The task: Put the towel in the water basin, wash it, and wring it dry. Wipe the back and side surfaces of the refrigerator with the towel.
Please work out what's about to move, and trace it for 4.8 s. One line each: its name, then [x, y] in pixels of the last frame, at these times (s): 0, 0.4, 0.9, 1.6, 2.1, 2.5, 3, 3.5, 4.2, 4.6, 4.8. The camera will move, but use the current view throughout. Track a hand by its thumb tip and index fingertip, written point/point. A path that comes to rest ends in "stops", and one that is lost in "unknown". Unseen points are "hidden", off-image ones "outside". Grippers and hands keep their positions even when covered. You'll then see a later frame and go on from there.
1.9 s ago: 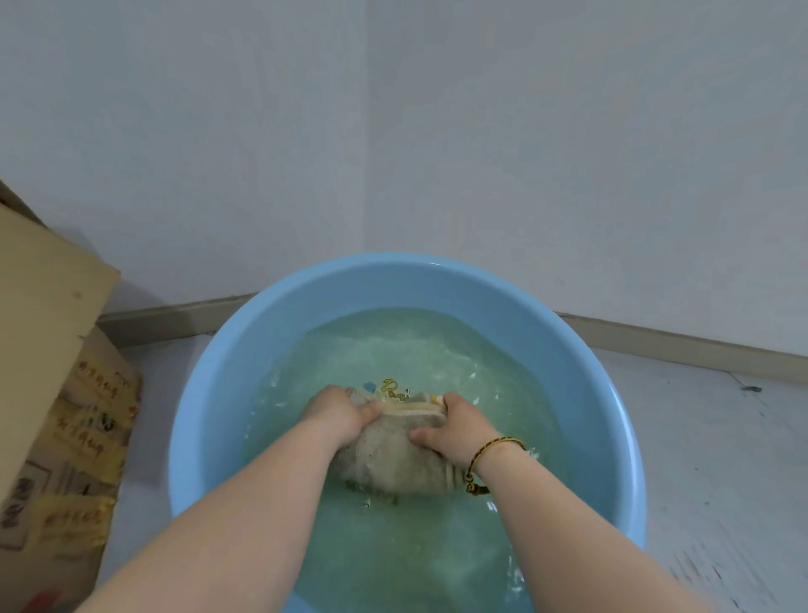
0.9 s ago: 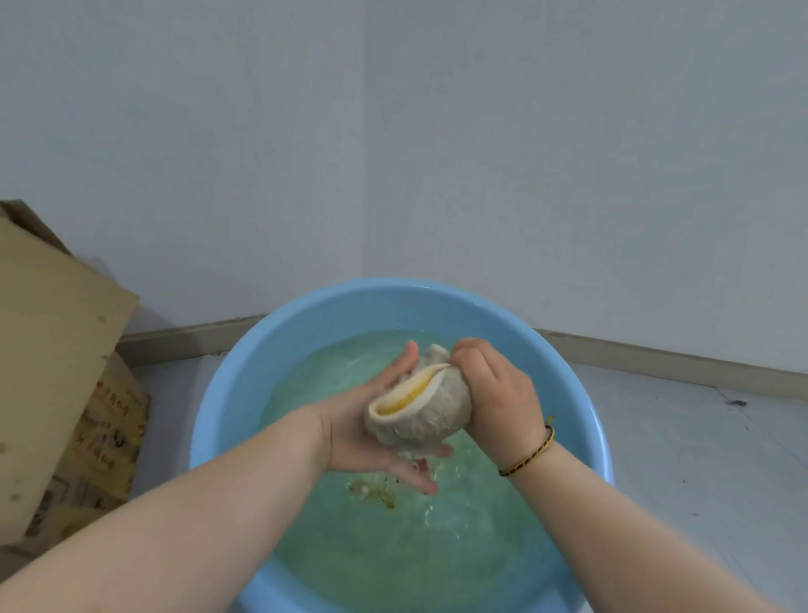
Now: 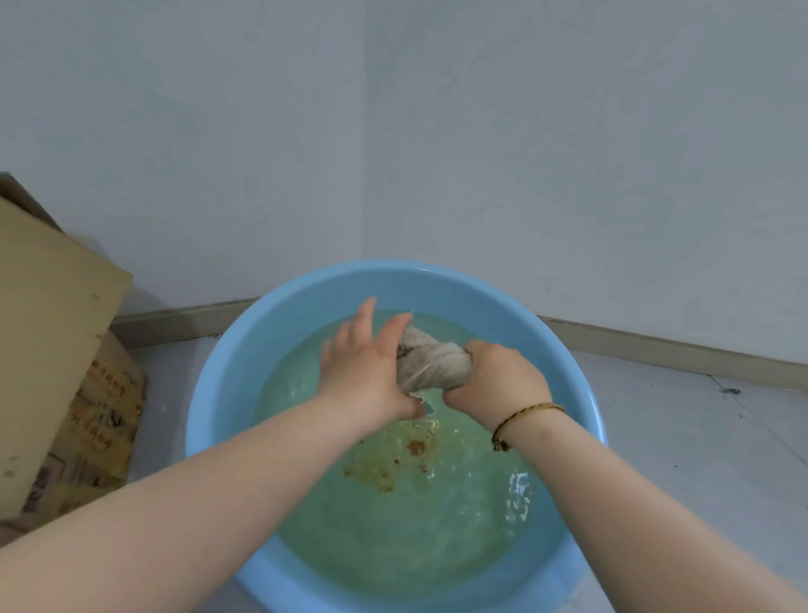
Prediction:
gray and yellow towel: [432, 364] [401, 380] [387, 396] [454, 239] hidden hidden hidden hidden hidden hidden hidden
left hand: [428, 405]/[406, 314] [401, 339]/[398, 343] [403, 369]/[400, 352] [427, 222]/[441, 242] unknown
right hand: [444, 385]/[456, 377] [422, 378]/[409, 358] [347, 443]/[387, 433] [429, 273]/[459, 228] unknown

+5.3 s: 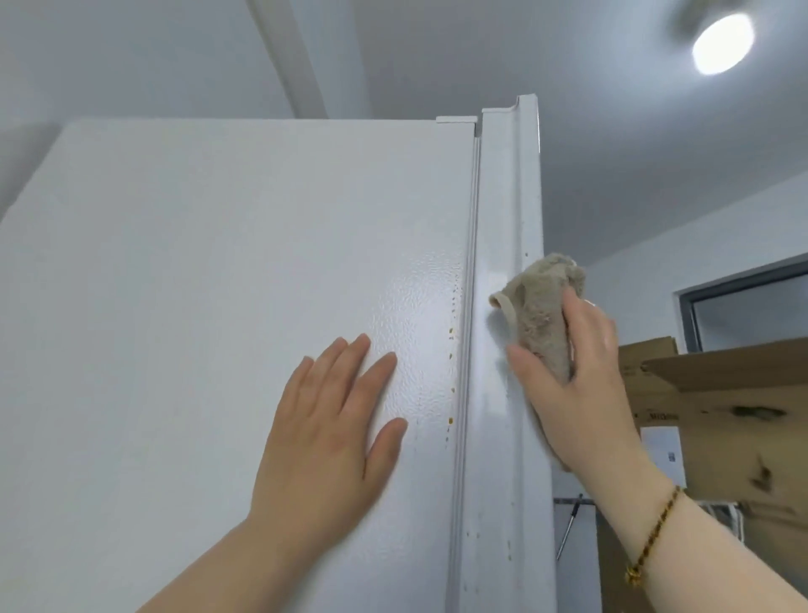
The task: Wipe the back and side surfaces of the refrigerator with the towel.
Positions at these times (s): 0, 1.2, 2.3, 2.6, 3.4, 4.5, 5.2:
gray and yellow towel: [543, 316] [488, 322] [494, 379] [520, 496] [498, 355] outside outside
left hand: [396, 395]/[384, 356] [388, 411]/[375, 358] [349, 472]/[340, 405] [328, 549]/[283, 474] [327, 542]/[279, 440] outside/[208, 609] outside
right hand: [497, 337]/[528, 273] [469, 369]/[459, 327] [470, 434]/[468, 395] [516, 559]/[506, 525] [508, 373]/[489, 352] outside outside

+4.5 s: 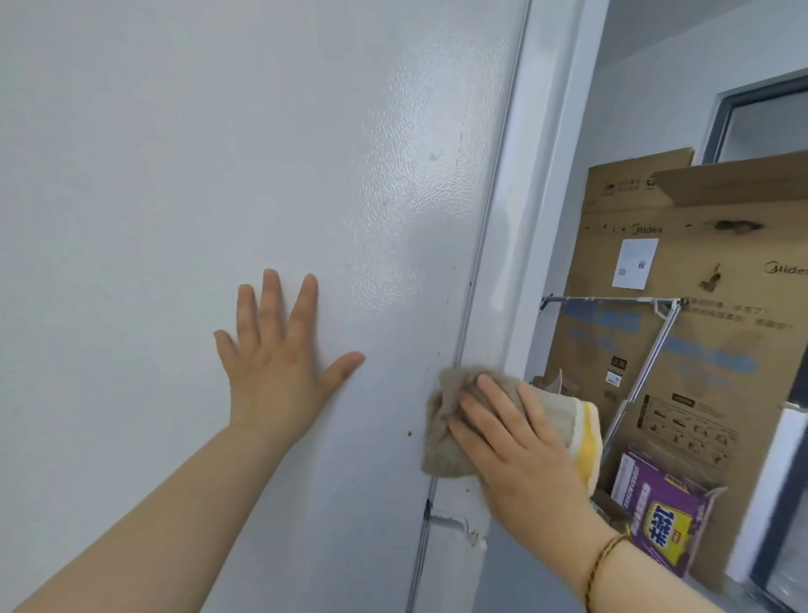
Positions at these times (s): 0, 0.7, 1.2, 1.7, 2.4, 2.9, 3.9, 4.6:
gray and yellow towel: [499, 423] [481, 377] [483, 489] [490, 408] [478, 516] [447, 459] [445, 595] [336, 564]
left hand: [358, 347]/[301, 267] [356, 350]/[300, 269] [353, 349]/[300, 271] [353, 370]/[314, 316] [358, 416]/[329, 362] [351, 415]/[328, 361] [409, 532]/[394, 440] [351, 536]/[339, 552]
right hand: [478, 444]/[452, 404] [455, 405]/[422, 350] [453, 522]/[450, 486] [453, 434]/[461, 409] [446, 530]/[446, 511] [413, 467]/[404, 432] [427, 555]/[429, 533] [479, 543]/[470, 536]

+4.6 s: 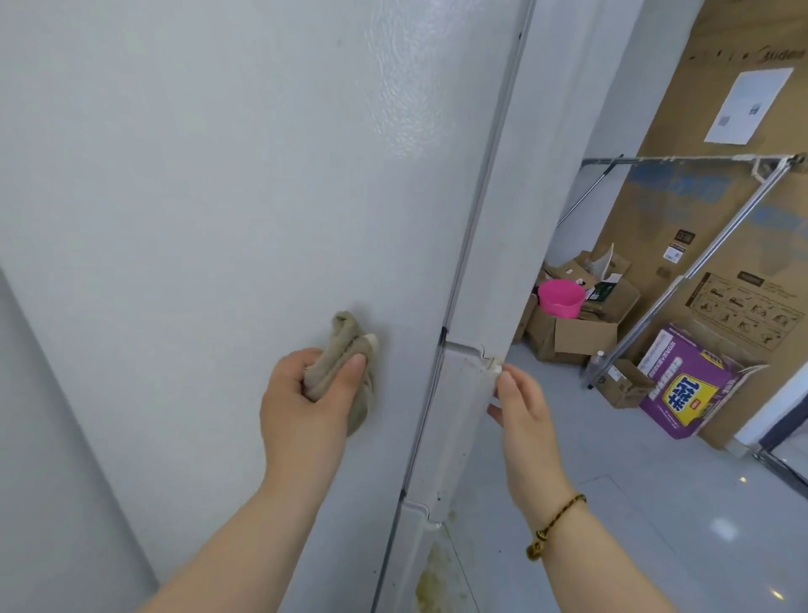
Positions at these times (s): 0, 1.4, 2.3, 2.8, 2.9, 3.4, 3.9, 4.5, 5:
gray and yellow towel: [343, 372] [444, 390] [427, 469] [433, 518] [429, 528] [467, 489] [449, 401] [446, 383] [455, 416]
left hand: [359, 350]/[346, 361] [456, 395]/[477, 379] [428, 486]/[442, 438] [422, 511]/[425, 473] [415, 528]/[418, 492] [446, 480]/[447, 442] [439, 409]/[460, 364] [457, 401]/[459, 346] [454, 429]/[456, 379]
right hand: [495, 372]/[486, 365] [518, 401]/[505, 378] [501, 420]/[496, 375] [496, 424]/[494, 373] [494, 428]/[491, 372] [493, 428]/[486, 370] [495, 423]/[495, 377] [495, 428]/[480, 370] [489, 428]/[482, 372]

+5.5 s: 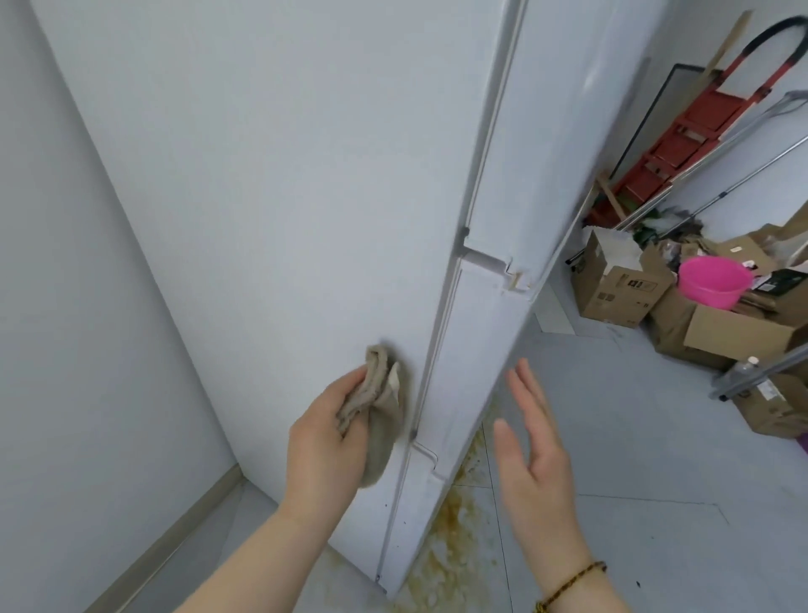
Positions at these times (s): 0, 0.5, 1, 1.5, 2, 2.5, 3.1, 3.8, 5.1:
gray and yellow towel: [376, 411] [381, 461] [412, 469] [394, 467] [392, 470] [397, 511] [404, 476] [381, 477] [381, 546]
left hand: [355, 394]/[374, 361] [379, 439]/[369, 441] [424, 468]/[423, 475] [419, 474]/[431, 468] [408, 484]/[426, 463] [392, 509]/[414, 489] [397, 474]/[418, 454] [397, 493]/[414, 480] [386, 555]/[402, 548]
right hand: [488, 413]/[504, 373] [446, 468]/[472, 417] [423, 498]/[459, 439] [431, 501]/[457, 448] [435, 494]/[458, 447] [433, 491]/[458, 445] [427, 518]/[450, 462] [422, 509]/[452, 456] [414, 552]/[427, 515]

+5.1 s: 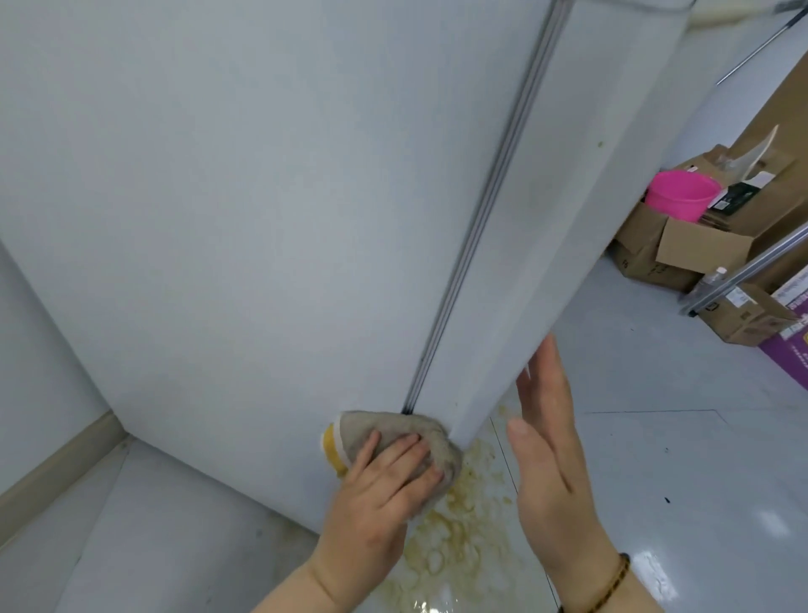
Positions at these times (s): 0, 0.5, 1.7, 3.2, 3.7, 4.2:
gray and yellow towel: [394, 452] [419, 453] [430, 432] [383, 563] hidden hidden
left hand: [408, 467]/[438, 450] [416, 478]/[449, 438] [421, 440]/[451, 411] [369, 555]/[378, 524] unknown
right hand: [503, 420]/[532, 325] [465, 465]/[486, 373] [474, 465]/[487, 371] [465, 465]/[482, 374] unknown

